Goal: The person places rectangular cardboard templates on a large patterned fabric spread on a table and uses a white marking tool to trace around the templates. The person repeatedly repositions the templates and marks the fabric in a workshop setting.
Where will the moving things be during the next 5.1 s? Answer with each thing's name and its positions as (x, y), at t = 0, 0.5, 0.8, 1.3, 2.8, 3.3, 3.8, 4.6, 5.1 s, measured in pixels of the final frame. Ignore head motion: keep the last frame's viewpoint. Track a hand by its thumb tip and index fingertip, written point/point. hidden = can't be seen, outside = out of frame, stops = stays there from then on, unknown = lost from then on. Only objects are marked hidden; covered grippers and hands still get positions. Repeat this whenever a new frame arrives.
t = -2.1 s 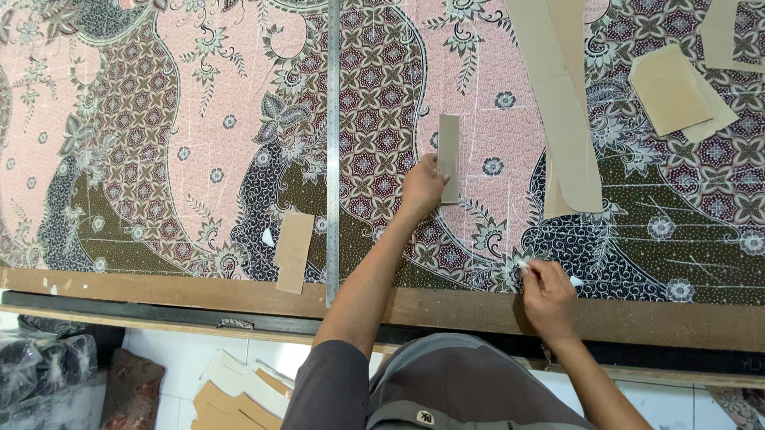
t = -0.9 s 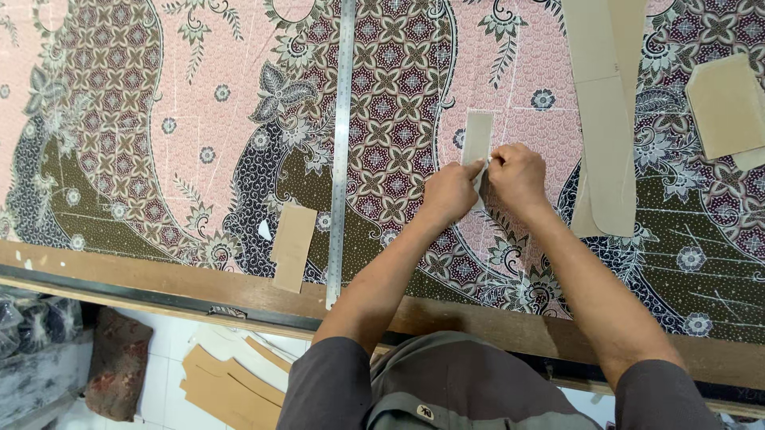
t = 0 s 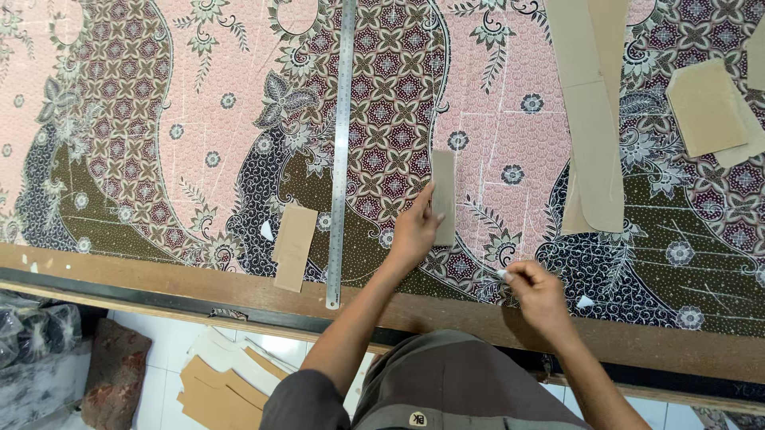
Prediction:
narrow rectangular cardboard strip: (443, 197) (437, 245) (422, 263) (410, 290) hidden hidden (311, 253) (278, 274) (307, 265)
white tailor's chalk: (504, 275) (450, 283) (465, 291) hidden hidden hidden hidden hidden hidden
left hand: (442, 218)/(432, 185) (440, 263)/(427, 228) (430, 275)/(418, 240) (424, 288)/(419, 284) (346, 282)/(347, 277) (252, 280)/(247, 277) (245, 287)/(240, 285) (248, 277)/(242, 271) (252, 278)/(246, 270)
right hand: (504, 276)/(501, 273) (455, 284)/(454, 283) (468, 292)/(466, 291) (476, 293)/(471, 288) unknown

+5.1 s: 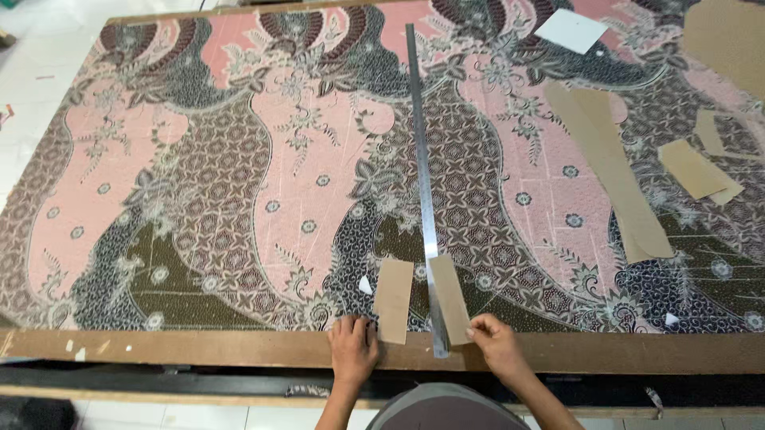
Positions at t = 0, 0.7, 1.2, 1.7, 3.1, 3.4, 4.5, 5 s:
narrow rectangular cardboard strip: (451, 299) (479, 295) (465, 290) hidden (431, 281) stops
notched cardboard template: (392, 300) (392, 300) (392, 300) (399, 301) (432, 287) (430, 291) (411, 292) (385, 284)
left hand: (372, 329)/(367, 321) (379, 334)/(366, 324) (391, 339)/(370, 330) (388, 338)/(376, 334) (411, 332)/(401, 333) (415, 335)/(404, 336) (400, 332)/(399, 334) (371, 327)/(369, 329)
right hand: (469, 331)/(470, 332) (502, 323)/(503, 317) (478, 295)/(479, 291) unknown

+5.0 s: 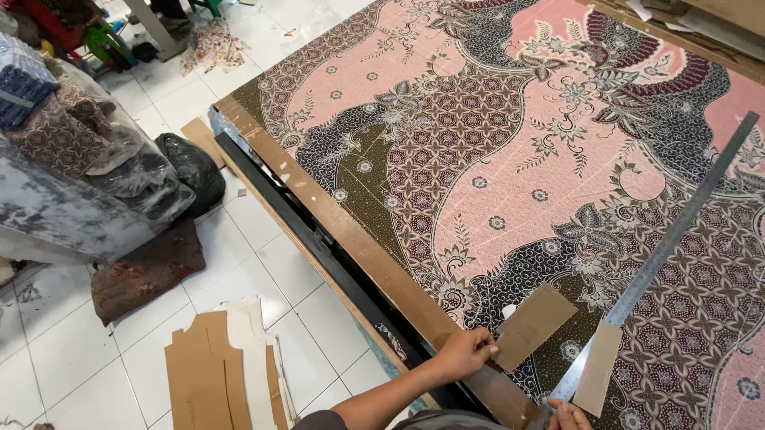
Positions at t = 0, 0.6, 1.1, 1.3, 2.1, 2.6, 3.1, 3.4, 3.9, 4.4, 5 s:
notched cardboard template: (533, 326) (532, 327) (531, 327) (530, 324) (545, 337) (570, 361) (569, 374) (564, 371) (542, 331) (545, 340) (532, 304)
left hand: (495, 350)/(490, 348) (495, 350)/(489, 348) (496, 349)/(490, 349) (495, 346)/(489, 346) (510, 359)/(504, 357) (528, 389)/(528, 379) (527, 393)/(520, 391) (525, 397)/(520, 390) (508, 360)/(506, 356) (508, 364)/(508, 359) (493, 335)/(494, 332)
right hand: (557, 395)/(546, 393) (552, 400)/(546, 388) (550, 410)/(546, 390) (551, 412)/(546, 393) (548, 413)/(550, 400) (540, 399)/(544, 382) (551, 409)/(561, 397) (556, 408)/(566, 397) outside outside/(565, 423) (524, 348)/(525, 340)

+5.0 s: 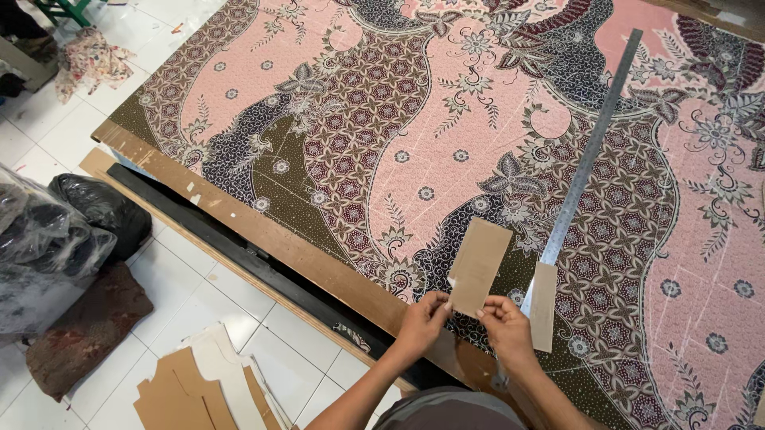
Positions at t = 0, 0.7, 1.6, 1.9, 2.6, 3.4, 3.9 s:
notched cardboard template: (478, 266) (482, 145) (494, 106) (497, 98) (499, 93) (502, 89) (504, 80)
left hand: (449, 307)/(449, 303) (425, 301)/(424, 290) (421, 319)/(421, 308) stops
right hand: (480, 311)/(480, 302) (482, 173)/(485, 169) (494, 132)/(499, 127) (498, 124)/(501, 119) (503, 117)/(506, 110) (510, 107)/(512, 101) (516, 98)/(517, 94)

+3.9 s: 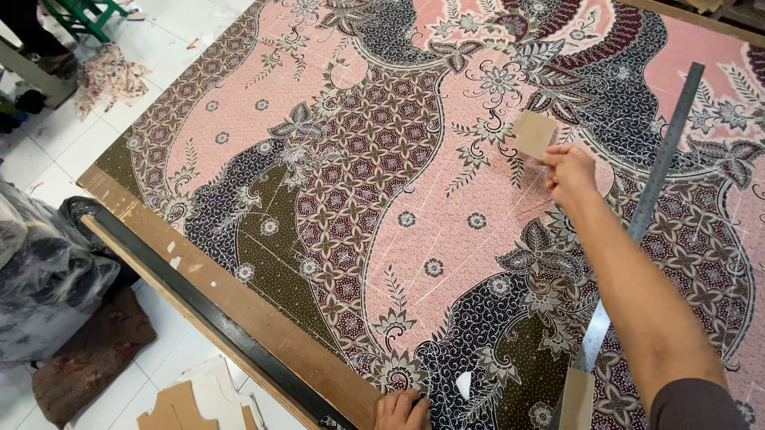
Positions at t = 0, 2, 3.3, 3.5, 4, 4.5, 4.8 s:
notched cardboard template: (534, 135) outside outside outside (706, 284) (519, 274) (510, 273)
left hand: (426, 410)/(426, 401) (439, 393)/(440, 375) (433, 403)/(434, 387) (434, 405)/(436, 388) (430, 409)/(432, 394) (371, 316)/(375, 306) (361, 302)/(366, 283)
right hand: (548, 157)/(550, 152) outside outside outside (707, 326)/(715, 317) (527, 317)/(532, 311) (510, 313)/(513, 307)

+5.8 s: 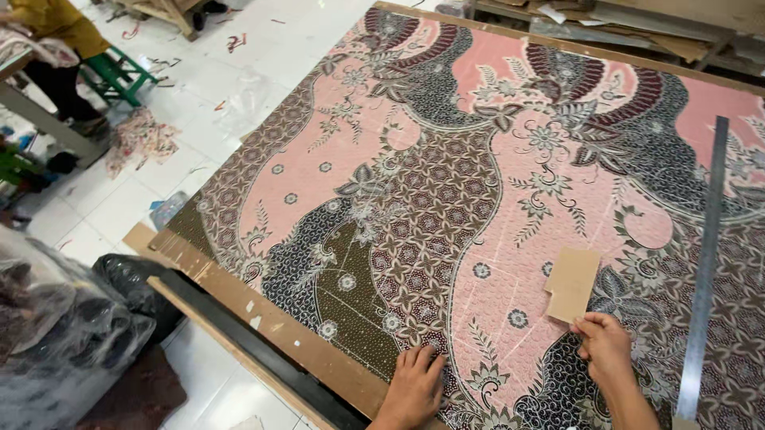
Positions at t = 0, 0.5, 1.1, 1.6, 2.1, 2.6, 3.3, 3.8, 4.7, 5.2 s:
notched cardboard template: (571, 284) (570, 278) (569, 270) stops
right hand: (579, 319)/(582, 317) (570, 313)/(577, 301) (573, 309)/(576, 304) (564, 307)/(564, 303) (560, 309)/(560, 300) (559, 309)/(561, 303) (561, 310)/(561, 303) stops

